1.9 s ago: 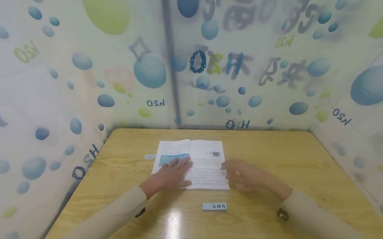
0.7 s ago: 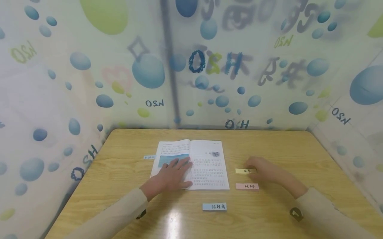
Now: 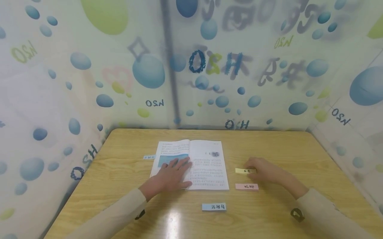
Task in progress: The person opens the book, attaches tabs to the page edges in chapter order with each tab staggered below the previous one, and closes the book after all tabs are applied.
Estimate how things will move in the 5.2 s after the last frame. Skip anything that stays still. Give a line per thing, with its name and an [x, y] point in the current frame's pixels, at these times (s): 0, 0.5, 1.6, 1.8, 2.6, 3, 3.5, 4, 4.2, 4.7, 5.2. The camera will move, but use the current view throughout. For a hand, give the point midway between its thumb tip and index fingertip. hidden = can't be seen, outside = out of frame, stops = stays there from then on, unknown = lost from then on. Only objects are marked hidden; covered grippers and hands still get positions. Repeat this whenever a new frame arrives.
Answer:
yellow sticky tab pad: [245, 171] [243, 167] [223, 162] [219, 162] [206, 162] [204, 162] [203, 163] stops
left hand: [189, 172] [186, 166] [195, 161] [197, 162] [199, 163] [198, 164] stops
right hand: [243, 173] [241, 170] [220, 165] [215, 165] [202, 164] [201, 165] [202, 165] [202, 165] [202, 165] [203, 163] [204, 161]

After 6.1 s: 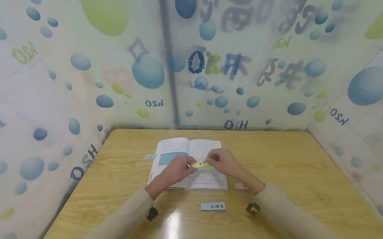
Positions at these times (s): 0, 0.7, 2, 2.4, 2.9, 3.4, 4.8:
yellow sticky tab pad: [201, 165] [200, 166] [177, 162] [164, 161] [156, 161] [161, 171] [178, 202]
single yellow sticky tab: [200, 163] [200, 163] [228, 153] [232, 152] stops
left hand: [194, 167] [194, 167] [169, 165] [156, 164] [148, 165] [154, 175] [169, 197]
right hand: [202, 162] [202, 161] [231, 151] [236, 151] [239, 152] [241, 151] [237, 151]

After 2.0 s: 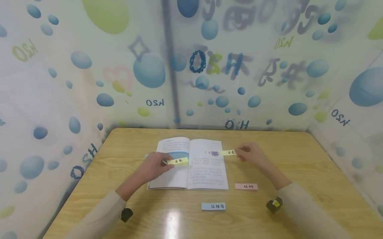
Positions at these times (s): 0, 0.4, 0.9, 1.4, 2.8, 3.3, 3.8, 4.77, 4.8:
yellow sticky tab pad: [178, 161] [164, 160] [156, 161] [162, 171] [178, 200] stops
single yellow sticky tab: [229, 153] [233, 153] [236, 153] [238, 152] [234, 152] [233, 152] [231, 152] [223, 154] [223, 154]
left hand: [170, 165] [157, 164] [149, 164] [154, 174] [170, 196] [180, 181] [195, 172] stops
right hand: [232, 151] [237, 151] [240, 152] [242, 152] [238, 152] [238, 152] [235, 151] [227, 153] [227, 153]

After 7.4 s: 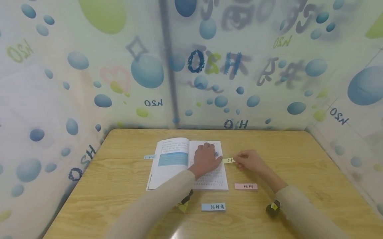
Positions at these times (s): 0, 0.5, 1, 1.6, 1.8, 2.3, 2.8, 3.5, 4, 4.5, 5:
single yellow sticky tab: [228, 161] [228, 161] [229, 161] [229, 161] [229, 161] [231, 159] [231, 159] [231, 159] [231, 159] [231, 159] [235, 154]
left hand: [214, 155] [214, 155] [214, 154] [215, 155] [213, 159] [194, 173] [190, 174] [189, 175] [189, 177] [196, 178] [196, 176]
right hand: [231, 159] [231, 159] [231, 160] [231, 160] [232, 160] [236, 150] [212, 177] [213, 185] [214, 184] [212, 176] [214, 171]

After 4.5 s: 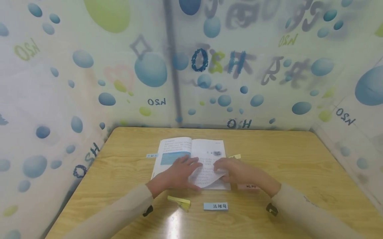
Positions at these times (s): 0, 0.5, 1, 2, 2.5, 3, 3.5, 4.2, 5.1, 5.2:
single yellow sticky tab: [236, 157] [238, 154] [209, 132] [176, 136] [165, 147] [152, 157] stops
left hand: [198, 177] [199, 175] [191, 169] [169, 150] [165, 151] [190, 173] [188, 173] [192, 173] [205, 178] [206, 178]
right hand: [215, 175] [216, 171] [232, 155] [225, 168] [221, 171] [212, 182] [213, 182] [215, 180] [215, 178] [214, 177]

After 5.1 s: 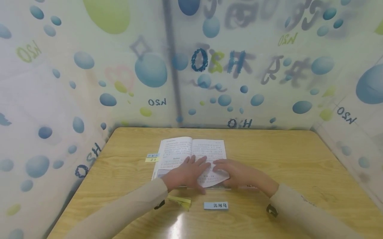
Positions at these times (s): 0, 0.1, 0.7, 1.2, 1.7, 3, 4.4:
left hand: [205, 177] [206, 177] [202, 171] [190, 155] [171, 150] [192, 170] [201, 176]
right hand: [215, 177] [214, 176] [222, 162] [229, 160] [227, 165] [210, 181] [213, 178]

